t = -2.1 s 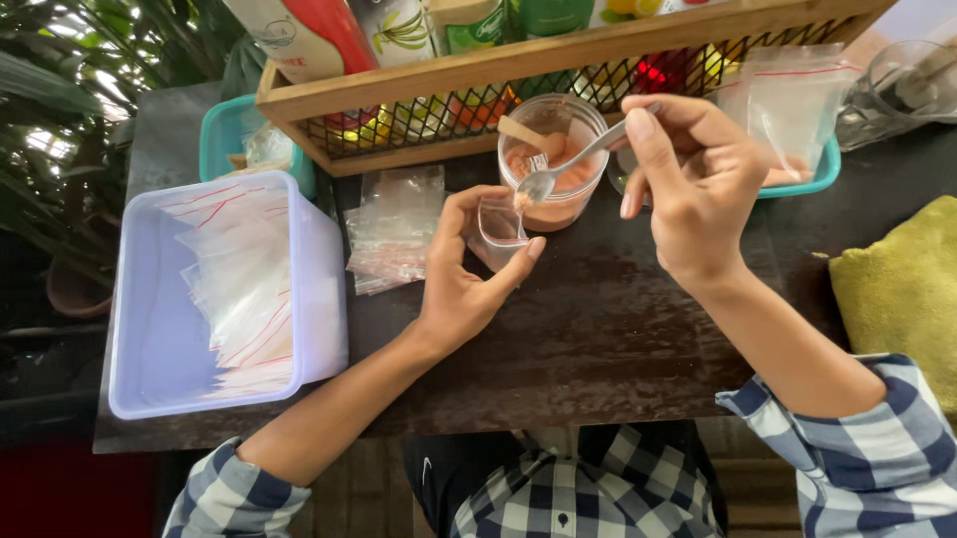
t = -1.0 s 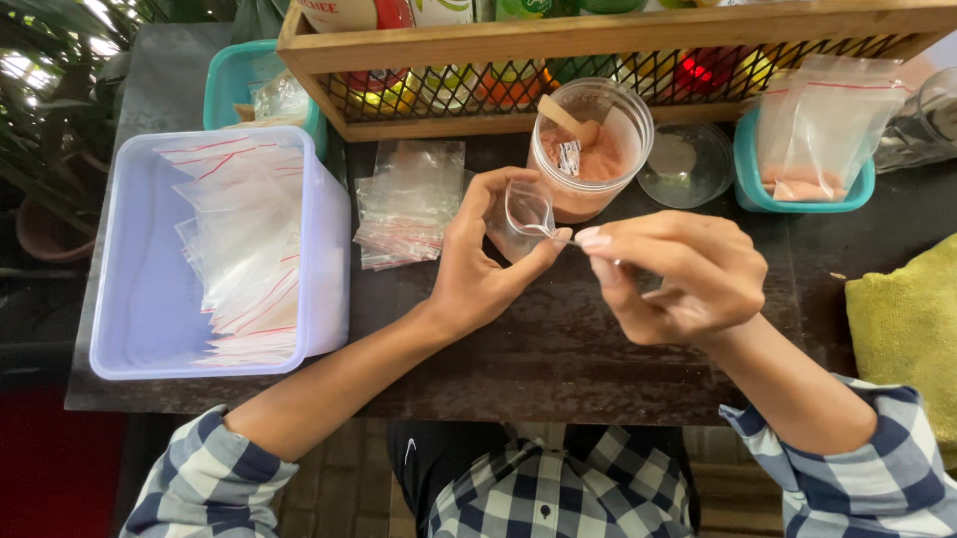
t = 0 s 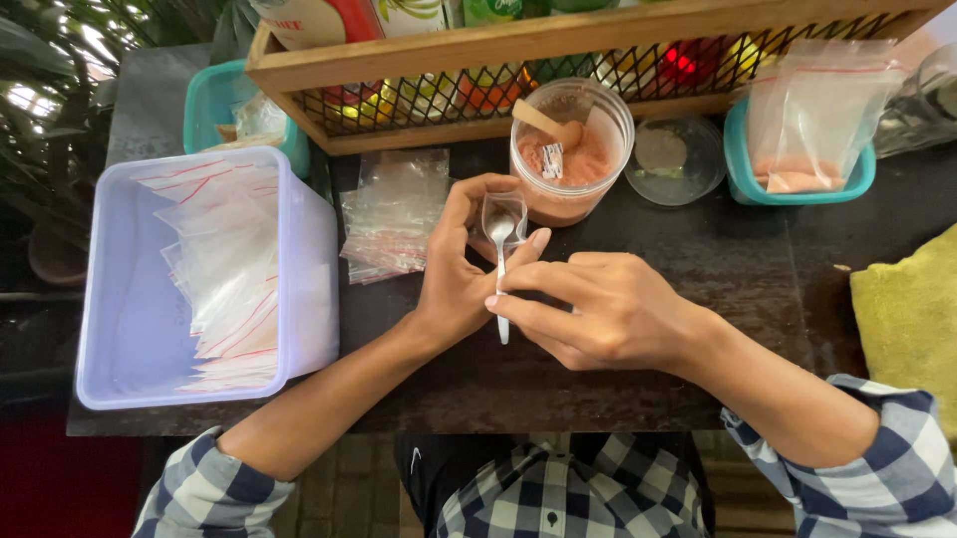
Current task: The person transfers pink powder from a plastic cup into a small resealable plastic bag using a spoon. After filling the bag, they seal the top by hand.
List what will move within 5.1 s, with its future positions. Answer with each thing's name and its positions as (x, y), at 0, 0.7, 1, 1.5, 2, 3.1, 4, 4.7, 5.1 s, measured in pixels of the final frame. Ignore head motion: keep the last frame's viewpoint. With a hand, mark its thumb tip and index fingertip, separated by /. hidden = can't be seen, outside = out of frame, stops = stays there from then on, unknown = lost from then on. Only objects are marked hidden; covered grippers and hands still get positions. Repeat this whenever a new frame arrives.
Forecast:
small metal spoon: (501, 275) (502, 277) (504, 278) (505, 280) (506, 282) (622, 170) (605, 161) (611, 165) (658, 114)
small clear resealable plastic bag: (502, 223) (505, 225) (508, 230) (511, 235) (512, 236) (507, 232) (478, 218) (508, 228) (511, 232)
left hand: (541, 235)/(514, 189) (543, 240)/(513, 192) (546, 243)/(517, 197) (549, 246)/(523, 207) (550, 248)/(524, 208) (547, 246)/(518, 194) (505, 237)/(472, 152) (554, 245)/(506, 176) (555, 247)/(513, 183)
right hand: (517, 306)/(497, 301) (511, 313)/(498, 306) (515, 315)/(500, 310) (515, 318)/(499, 315) (515, 321)/(500, 316) (693, 214)/(641, 175) (619, 144)/(607, 137) (642, 140)/(625, 148) (708, 92)/(685, 92)

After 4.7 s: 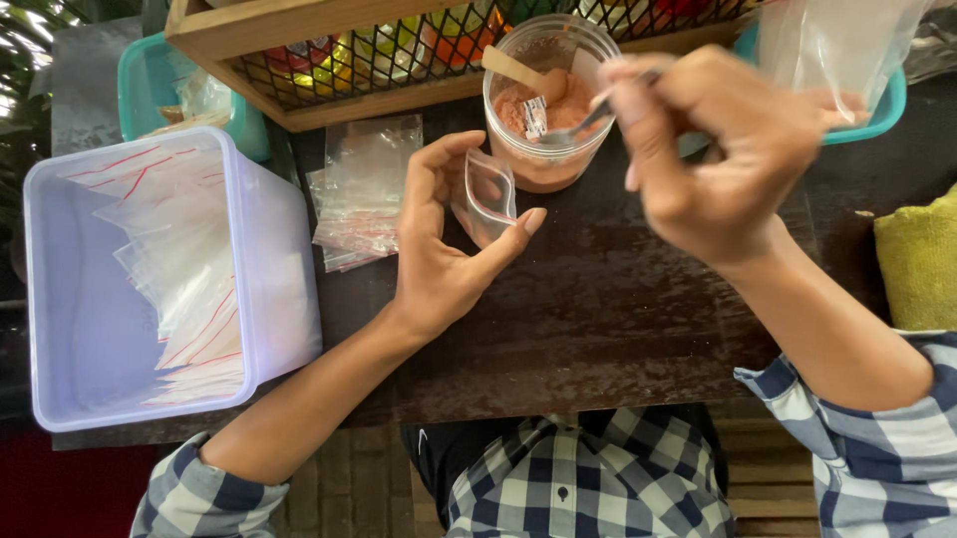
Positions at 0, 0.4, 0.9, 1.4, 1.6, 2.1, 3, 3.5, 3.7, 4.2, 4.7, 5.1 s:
small metal spoon: (595, 115) (649, 49) (595, 121) (544, 191) (535, 205) (563, 173) (589, 111) (585, 104) (590, 104) (612, 75) (619, 73) (594, 107)
left hand: (537, 214)/(478, 139) (538, 216)/(486, 146) (533, 213)/(486, 148) (534, 216)/(487, 147) (532, 215)/(490, 147) (534, 215)/(491, 149) (531, 216)/(498, 150) stops
right hand: (629, 82)/(610, 93) (707, 14)/(679, 19) (636, 88)/(628, 82) (576, 185)/(567, 181) (563, 202)/(559, 196) (610, 156)/(592, 164) (612, 89)/(599, 86) (597, 98)/(582, 93) (613, 81)/(597, 87) (673, 27)/(643, 24) (686, 22)/(657, 15) (660, 72)/(638, 49)

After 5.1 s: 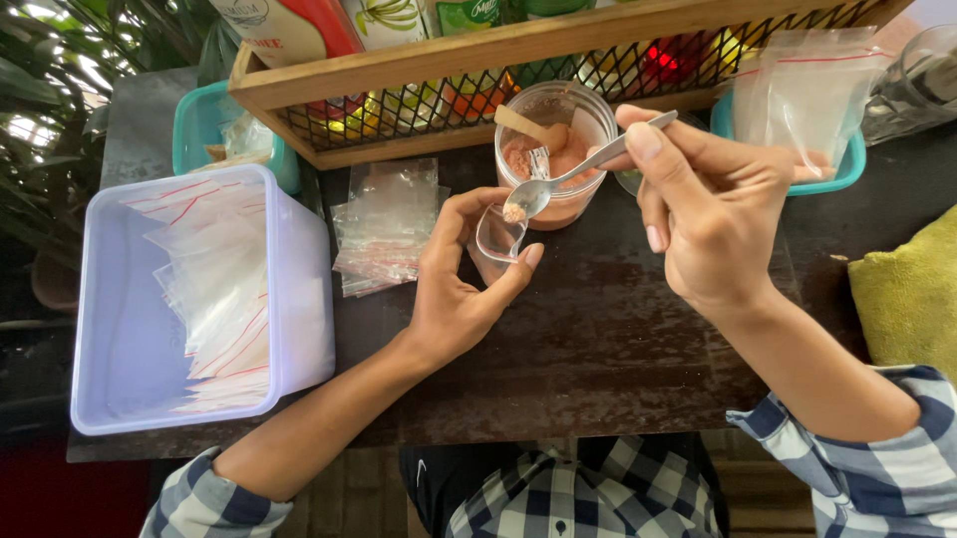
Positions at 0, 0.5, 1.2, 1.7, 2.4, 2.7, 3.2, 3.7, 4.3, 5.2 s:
small metal spoon: (589, 161) (571, 190) (522, 250) (606, 122) (554, 124) stops
small clear resealable plastic bag: (498, 241) (493, 241) (492, 238) (453, 241) (484, 267) (543, 311) (611, 273) (616, 233) (606, 240) (599, 220)
left hand: (534, 250)/(506, 197) (529, 246)/(503, 194) (522, 243)/(499, 190) (427, 251)/(479, 174) (503, 250)/(531, 224) (570, 301)/(569, 269) (618, 275)/(629, 267) (598, 256)/(596, 239) (595, 252)/(592, 239) (600, 244)/(602, 237)
right hand: (643, 136)/(625, 116) (605, 173)/(595, 179) (556, 268)/(541, 256) (653, 117)/(643, 95) (594, 175)/(621, 118) (639, 253)/(645, 248) (621, 278)/(609, 255) (636, 252)/(644, 260) (630, 253)/(623, 252) (635, 238)/(631, 231)

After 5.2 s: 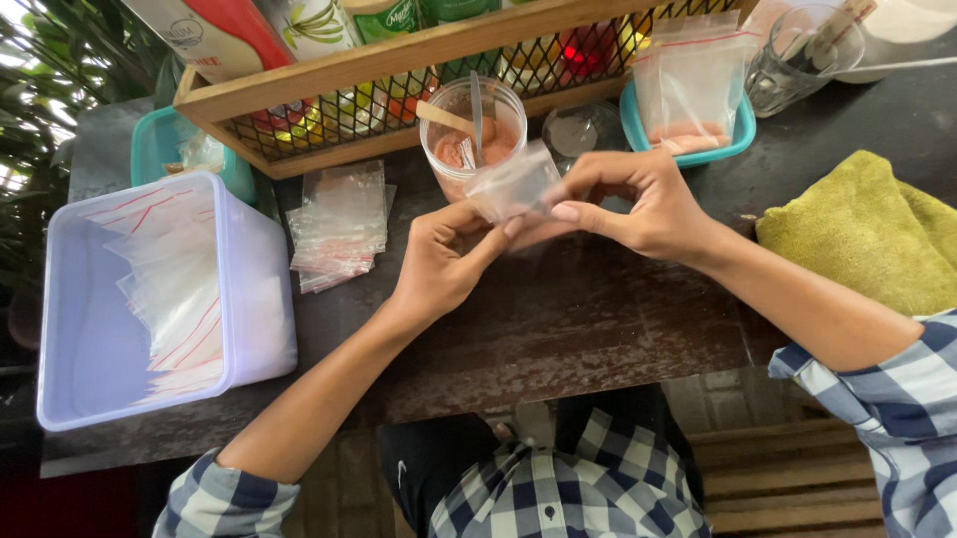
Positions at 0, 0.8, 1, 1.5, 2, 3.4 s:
small clear resealable plastic bag: (520, 196) (545, 219) (548, 225) (560, 253) (533, 243) (550, 235)
left hand: (524, 218)/(527, 212) (509, 227)/(512, 181) (518, 228)/(514, 181) (536, 240)/(533, 227) (509, 215)/(506, 209) (560, 274)/(554, 217)
right hand: (552, 208)/(549, 202) (555, 223)/(555, 197) (546, 229)/(561, 230) (543, 229)/(545, 219) (558, 212)/(559, 211) (550, 254)/(548, 243)

